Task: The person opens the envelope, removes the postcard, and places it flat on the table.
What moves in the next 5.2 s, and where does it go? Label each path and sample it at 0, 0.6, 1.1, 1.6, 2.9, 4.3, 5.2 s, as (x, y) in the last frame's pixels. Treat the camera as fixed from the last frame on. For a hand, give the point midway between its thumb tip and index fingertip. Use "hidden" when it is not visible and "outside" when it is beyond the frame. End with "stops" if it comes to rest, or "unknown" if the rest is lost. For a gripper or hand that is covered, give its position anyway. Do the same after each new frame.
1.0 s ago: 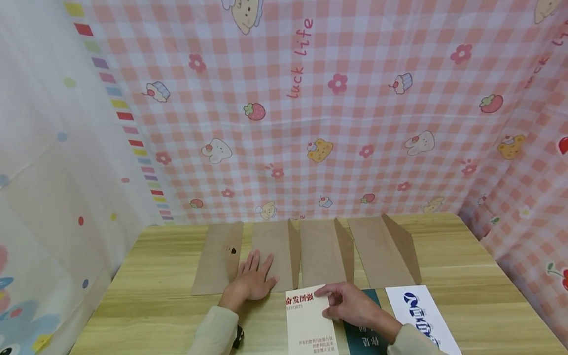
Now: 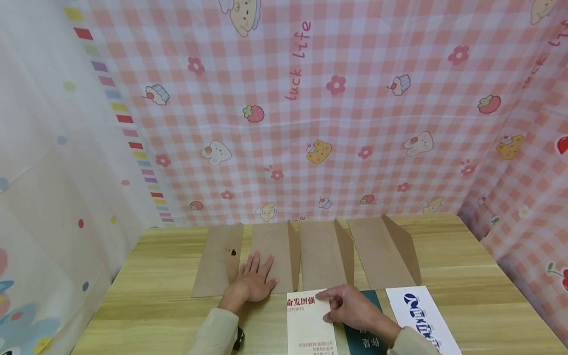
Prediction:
left hand: (274, 263) (273, 263) (274, 263) (274, 263) (274, 262) (269, 252) (248, 241)
right hand: (315, 303) (315, 302) (316, 302) (316, 303) (315, 301) (300, 283) (273, 265)

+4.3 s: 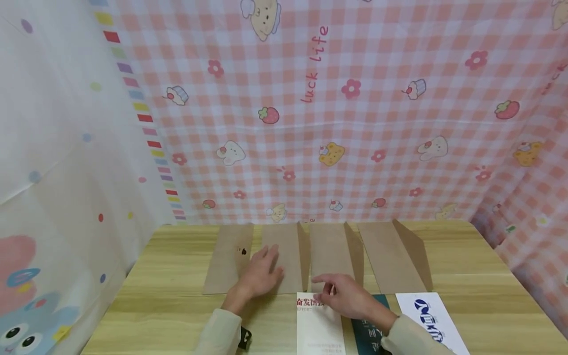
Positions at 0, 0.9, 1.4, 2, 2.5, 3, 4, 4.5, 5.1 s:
left hand: (280, 252) (259, 241) (239, 245) (230, 254) (232, 256) stops
right hand: (310, 283) (284, 265) (267, 261) (252, 266) (241, 270) (236, 273) (238, 272) (243, 270) (253, 268)

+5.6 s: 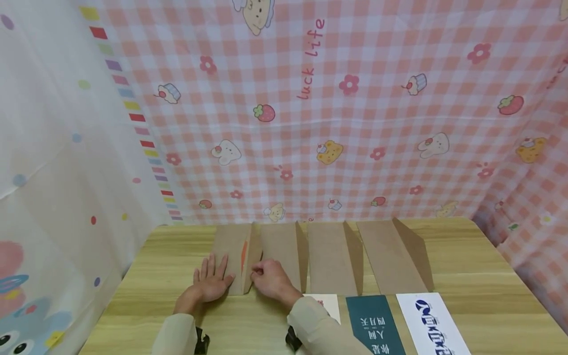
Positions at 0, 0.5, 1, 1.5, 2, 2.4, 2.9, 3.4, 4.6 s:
right hand: (253, 273) (255, 270) (252, 263) (250, 260) stops

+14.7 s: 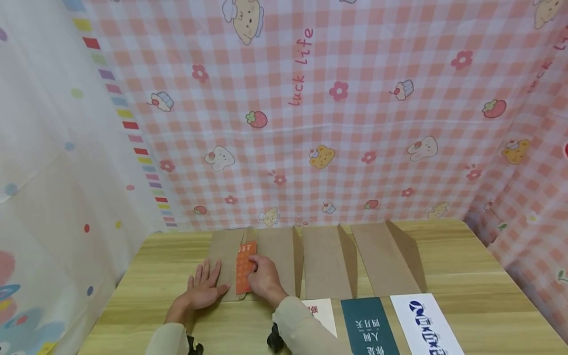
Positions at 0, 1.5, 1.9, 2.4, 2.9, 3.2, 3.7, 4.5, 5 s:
orange postcard: (243, 267) (245, 268) (247, 268) (249, 267) (250, 267) (251, 267) (253, 269) stops
right hand: (250, 261) (255, 261) (256, 262) (259, 262) (260, 262) (261, 262) (262, 262) stops

